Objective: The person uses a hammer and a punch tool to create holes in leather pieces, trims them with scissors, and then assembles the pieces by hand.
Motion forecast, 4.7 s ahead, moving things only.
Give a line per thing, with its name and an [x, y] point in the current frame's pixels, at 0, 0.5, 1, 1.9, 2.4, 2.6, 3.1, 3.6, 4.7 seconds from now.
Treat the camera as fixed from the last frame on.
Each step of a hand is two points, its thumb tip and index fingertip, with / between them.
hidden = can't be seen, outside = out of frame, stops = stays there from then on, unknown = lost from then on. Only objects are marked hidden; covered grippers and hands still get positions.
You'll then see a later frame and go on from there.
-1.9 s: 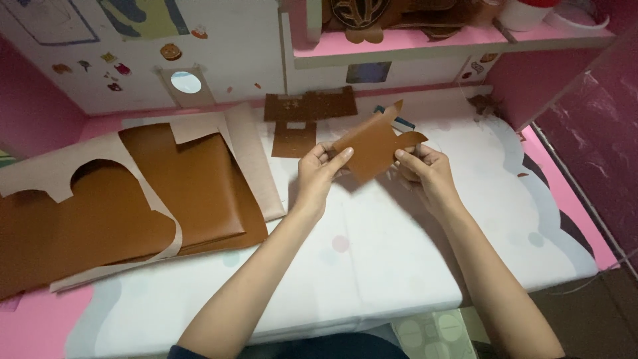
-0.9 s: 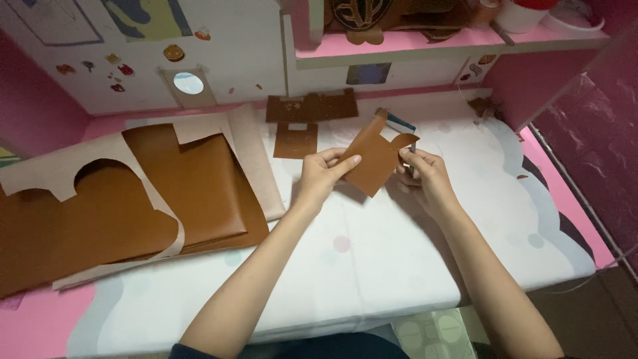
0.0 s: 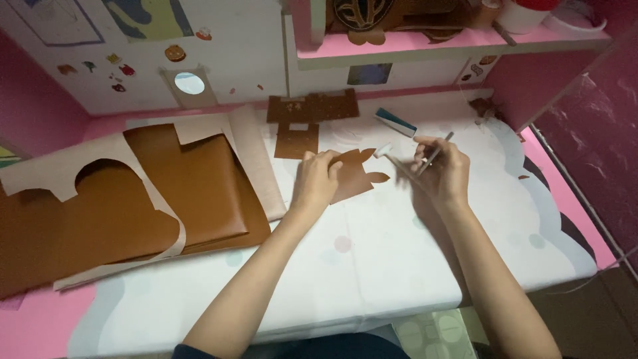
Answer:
brown leather piece with rabbit ears: [351, 176] [352, 183] [357, 188] stops
thin metal punch tool: [434, 154] [428, 150] [375, 145] [375, 145] [364, 145] [365, 146] stops
small white hammer: [401, 167] [401, 167] hidden hidden hidden hidden [406, 167] [402, 139] [494, 111]
left hand: [339, 162]/[342, 159] [340, 175]/[338, 156] [353, 182]/[353, 169] [353, 182]/[353, 170] [369, 139]/[369, 137] [371, 146]/[370, 142] [366, 159]/[362, 153] stops
right hand: [436, 140]/[414, 139] [440, 133]/[415, 148] [365, 138]/[370, 153] [363, 141]/[367, 154] [362, 145]/[365, 157] [370, 153]/[370, 149] [425, 183]/[425, 179] [419, 163]/[421, 156] [469, 136]/[459, 142]

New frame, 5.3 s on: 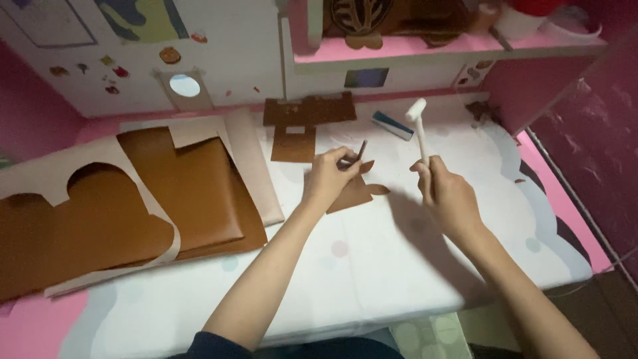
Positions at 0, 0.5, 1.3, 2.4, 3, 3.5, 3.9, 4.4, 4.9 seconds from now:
thin metal punch tool: [361, 154] [365, 155] [378, 147] [374, 145] [367, 146] [359, 147] stops
small white hammer: [422, 141] hidden hidden hidden hidden [406, 171] [404, 138] [439, 125] [422, 135]
right hand: [419, 169]/[419, 173] [362, 153]/[365, 144] [371, 138]/[372, 156] [368, 137]/[368, 154] [368, 155]/[370, 155] [416, 185]/[420, 179] [417, 173]/[421, 167] [435, 156]/[428, 152] [423, 164]/[422, 159]

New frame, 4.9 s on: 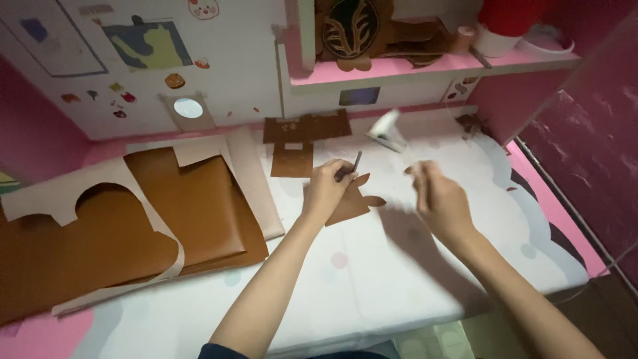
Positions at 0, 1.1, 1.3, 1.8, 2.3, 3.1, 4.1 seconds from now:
brown leather piece with rabbit ears: [350, 202] [350, 202] [350, 202] [344, 195] [333, 201] stops
thin metal punch tool: [356, 165] [341, 153] [338, 149] [322, 148] [356, 225] [408, 201] [482, 73]
small white hammer: [399, 150] [401, 174] stops
left hand: [353, 177]/[355, 170] [351, 167]/[346, 166] [348, 166]/[343, 162] [338, 160]/[331, 162] [351, 246]/[352, 250] [262, 322]/[272, 302] [254, 285]/[253, 263]
right hand: [415, 176]/[413, 172] [422, 189]/[422, 184] [390, 169]/[397, 158] [356, 172]/[359, 180] [377, 212]/[367, 212] [417, 209]/[403, 196] [498, 73]/[493, 71]

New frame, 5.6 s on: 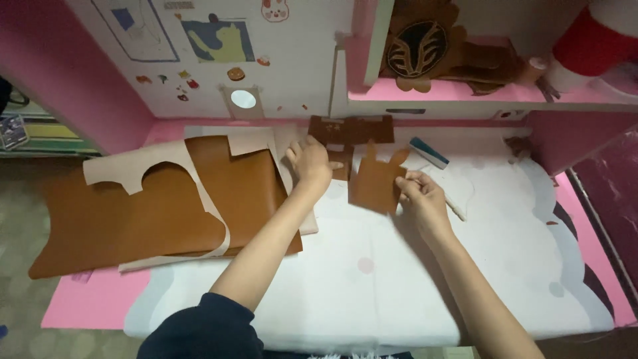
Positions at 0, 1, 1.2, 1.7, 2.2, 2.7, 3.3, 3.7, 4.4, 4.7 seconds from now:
brown leather piece with rabbit ears: [376, 183] [405, 180] [407, 180] [394, 185] [355, 164] [350, 171] [359, 183] [360, 181] [366, 178] [363, 185]
square brown leather piece with notch: [338, 163] [390, 189] [393, 189] [382, 194] [356, 176] [351, 181] [359, 192] [359, 190] [365, 187] [362, 194]
left hand: [335, 165]/[314, 147] [397, 189]/[370, 179] [403, 192]/[362, 176] [373, 189]/[364, 191] [355, 169]/[343, 173] [350, 163]/[346, 171] [343, 182]/[340, 186] [348, 178]/[345, 184] [349, 172]/[349, 171] [349, 176]/[347, 177]
right hand: [400, 182]/[403, 178] [409, 152]/[380, 142] [411, 160]/[390, 150] [402, 162]/[376, 162] [368, 180]/[371, 180] [370, 182]/[368, 182] [376, 176]/[376, 175] [376, 174]/[376, 175] [385, 172]/[383, 174] [448, 146]/[452, 145]

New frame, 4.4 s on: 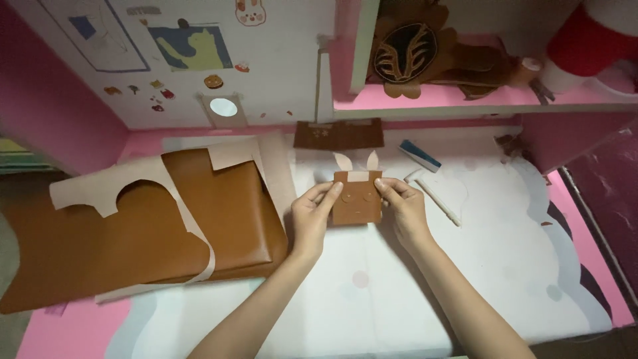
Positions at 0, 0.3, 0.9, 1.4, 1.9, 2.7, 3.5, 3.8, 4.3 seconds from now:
brown leather piece with rabbit ears: [357, 191] [354, 200] [363, 213] [367, 215] [364, 232] stops
square brown leather piece with notch: [357, 198] [353, 207] [360, 220] [365, 222] [363, 237] stops
sewing needle with thin thread: hidden hidden hidden hidden hidden [346, 193] [359, 190] [384, 187] [402, 175]
left hand: [339, 186]/[338, 184] [339, 189]/[337, 189] [352, 201]/[351, 201] [355, 203]/[355, 204] [355, 207]/[345, 189] [342, 190]/[353, 179] [331, 190]/[341, 188] [347, 202]/[358, 203] [319, 208]/[326, 205]
right hand: [376, 181]/[374, 183] [442, 154]/[446, 152] [541, 68]/[536, 76] [552, 79]/[568, 89] [613, 51]/[636, 24] [352, 198]/[347, 189] [374, 184]/[374, 184] [416, 167]/[418, 167] [481, 156]/[480, 166]

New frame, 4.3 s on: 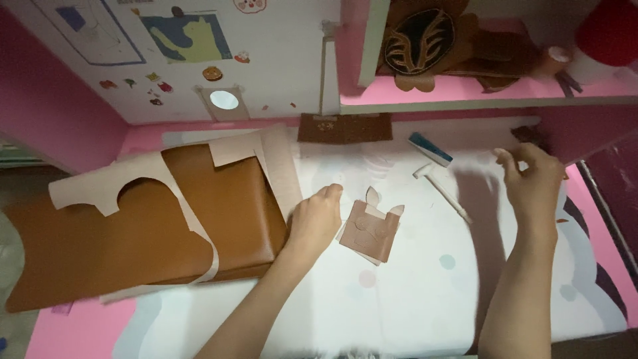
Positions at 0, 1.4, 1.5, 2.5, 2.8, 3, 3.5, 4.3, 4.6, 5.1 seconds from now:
sewing needle with thin thread: [414, 170] [406, 165] [407, 165] [363, 190] [362, 190] [361, 193] [361, 198] [359, 195] [358, 195] [364, 193]
left hand: [327, 203]/[334, 201] [340, 190]/[338, 162] [344, 188]/[348, 165] [362, 196]/[363, 190] [359, 195]/[360, 191] [363, 206]/[362, 201] [360, 209]/[357, 204] [358, 195]/[360, 197] stops
right hand: [499, 149]/[497, 159] [407, 171]/[405, 166] [405, 168]/[405, 166] [366, 193]/[365, 188] [367, 194]/[365, 189] [372, 196]/[360, 189] [373, 197]/[366, 197] [365, 204]/[362, 201] [365, 202]/[361, 205] [369, 194]/[365, 194]

